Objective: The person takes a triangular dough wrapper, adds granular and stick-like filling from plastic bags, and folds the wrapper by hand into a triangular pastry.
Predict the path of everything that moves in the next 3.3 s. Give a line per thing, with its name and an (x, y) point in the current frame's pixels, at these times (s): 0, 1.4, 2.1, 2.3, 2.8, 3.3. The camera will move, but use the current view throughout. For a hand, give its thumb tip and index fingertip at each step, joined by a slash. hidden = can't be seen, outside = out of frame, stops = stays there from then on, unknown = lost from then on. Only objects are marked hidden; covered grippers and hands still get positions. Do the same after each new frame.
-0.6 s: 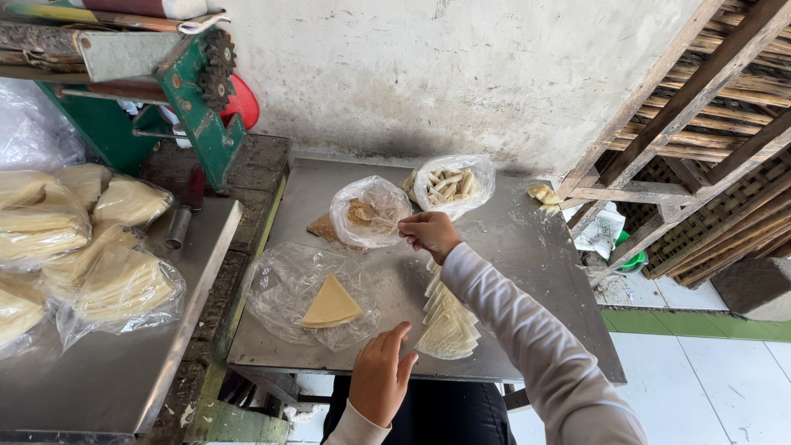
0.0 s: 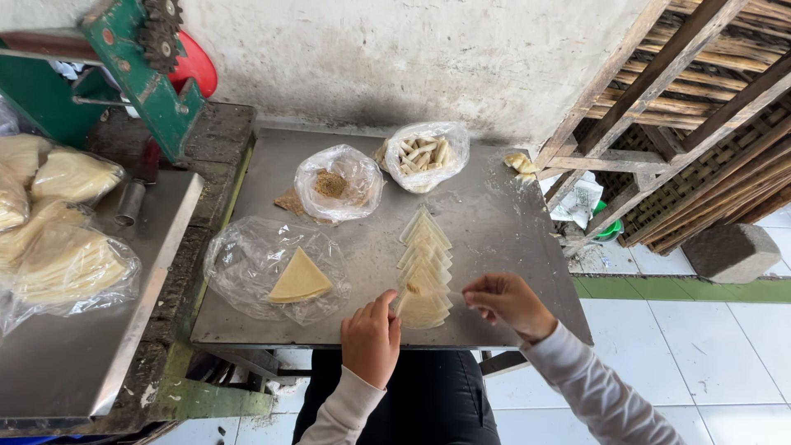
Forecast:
small clear plastic spoon: (442, 293) (390, 200) hidden hidden hidden hidden
left hand: (397, 320)/(393, 293) (407, 317)/(399, 293) (408, 310)/(404, 287) (407, 311)/(404, 287) (410, 313)/(408, 286) (392, 321)/(411, 293)
right hand: (470, 297)/(465, 296) (408, 206)/(411, 202) (446, 313)/(454, 296) (439, 319)/(448, 302) (426, 315)/(426, 301) (422, 322)/(418, 296)

